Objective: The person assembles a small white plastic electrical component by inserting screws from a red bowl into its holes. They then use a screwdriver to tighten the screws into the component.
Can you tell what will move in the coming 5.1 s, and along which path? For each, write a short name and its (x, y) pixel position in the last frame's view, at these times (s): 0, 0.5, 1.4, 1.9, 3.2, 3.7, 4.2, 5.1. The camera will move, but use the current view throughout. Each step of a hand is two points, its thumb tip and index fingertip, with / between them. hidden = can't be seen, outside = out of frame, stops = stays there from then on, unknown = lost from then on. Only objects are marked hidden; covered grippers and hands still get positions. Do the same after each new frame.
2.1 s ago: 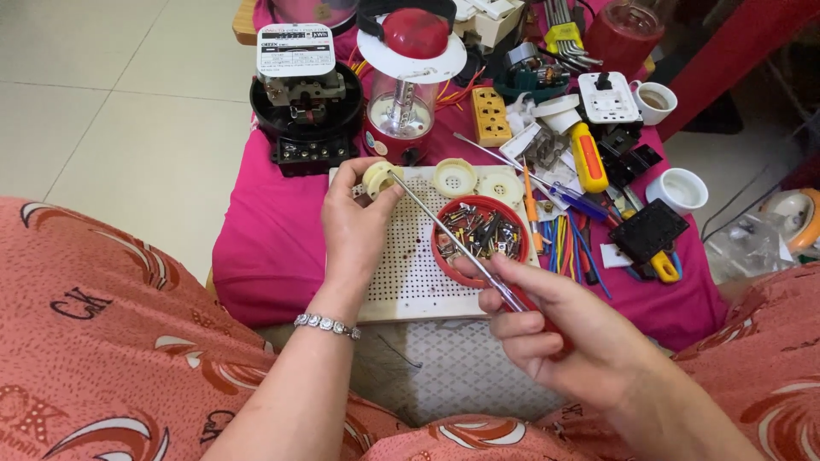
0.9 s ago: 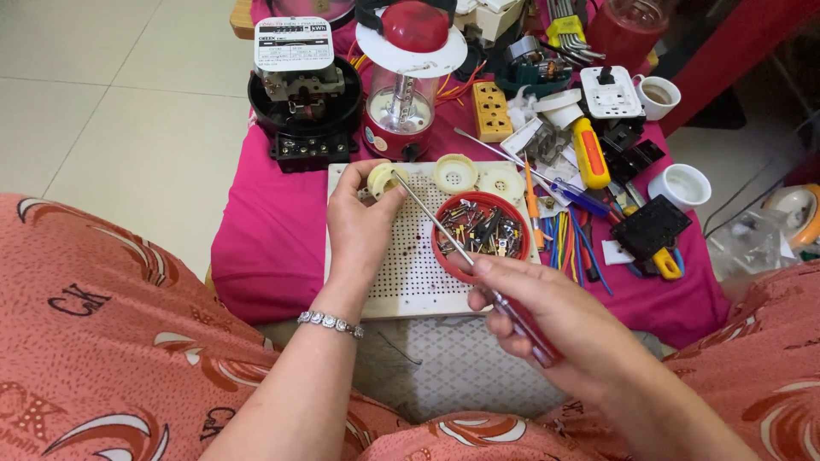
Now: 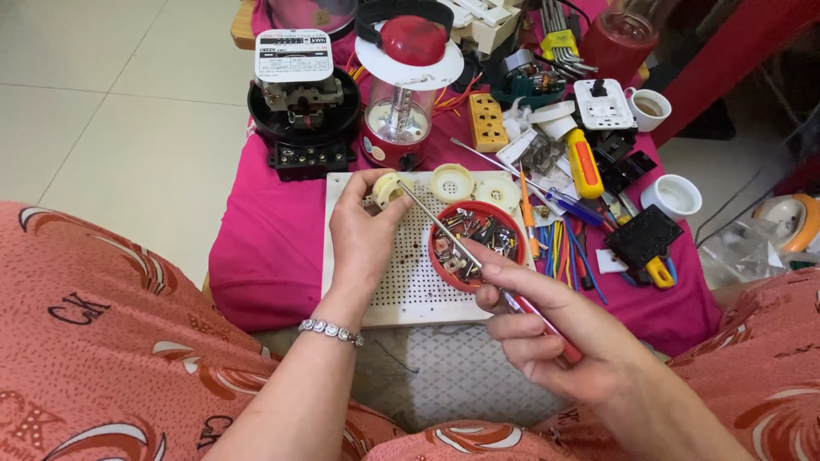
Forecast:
long red-handled screwdriver: (482, 268) (478, 261) (466, 264) (460, 265) stops
left hand: (406, 204)/(394, 179) (392, 184)/(380, 157) (390, 190)/(379, 169) (392, 190)/(384, 170) stops
right hand: (495, 272)/(462, 241) (482, 273)/(453, 255) (473, 298)/(464, 262) (467, 300)/(460, 266) (484, 274)/(463, 276) (484, 275)/(457, 280) (482, 266)/(447, 276) (468, 290)/(458, 272)

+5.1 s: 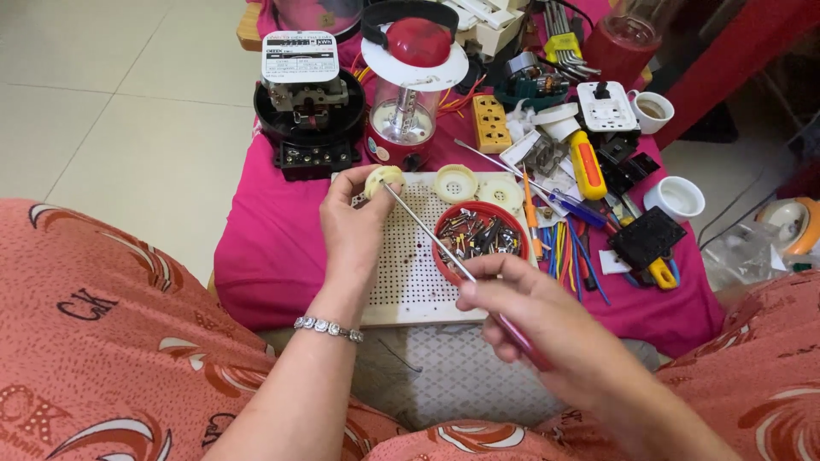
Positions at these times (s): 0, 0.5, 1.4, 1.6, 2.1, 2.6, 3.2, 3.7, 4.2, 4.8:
cream round plastic socket component: (383, 181) (382, 182) (384, 184) (385, 181) (388, 182) (391, 181) (398, 190) (392, 190) (407, 205) (408, 218)
long red-handled screwdriver: (463, 269) (459, 270) (459, 274) (463, 272) (467, 273) (466, 277) (467, 287) (469, 284) (500, 231) (556, 212)
left hand: (394, 187)/(384, 175) (394, 190)/(384, 177) (396, 190)/(386, 179) (398, 190)/(388, 177) (399, 191)/(390, 177) (403, 189)/(393, 174) (407, 200)/(399, 184) (400, 198)/(391, 175) (390, 189)/(399, 196) (399, 194)/(398, 199)
right hand: (470, 289)/(460, 272) (465, 297)/(456, 273) (461, 296)/(448, 247) (485, 276)/(453, 250) (491, 268)/(459, 252) (493, 268)/(464, 260) (479, 279)/(446, 260) (471, 260)/(432, 283) (479, 233)/(472, 229) (547, 238)/(548, 200)

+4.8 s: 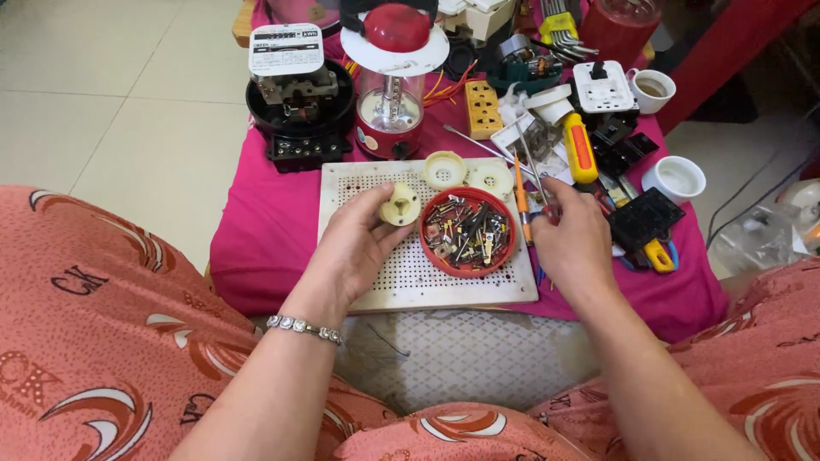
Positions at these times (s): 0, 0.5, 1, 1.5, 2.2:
cream round plastic socket component: (400, 205) (390, 196) (379, 186) (358, 177) (458, 223)
long red-handled screwdriver: (542, 192) (519, 190) stops
red bowl of screws: (468, 232) (468, 232) (462, 235) (380, 206) (372, 201)
left hand: (388, 181)/(390, 187) (391, 173)/(384, 166) (350, 157)/(375, 181) (355, 148)/(351, 144) (453, 240)/(475, 202)
right hand: (542, 222)/(543, 185) (533, 207)/(528, 199) (514, 231)/(506, 223) (426, 204)/(425, 200) (511, 213)/(504, 202)

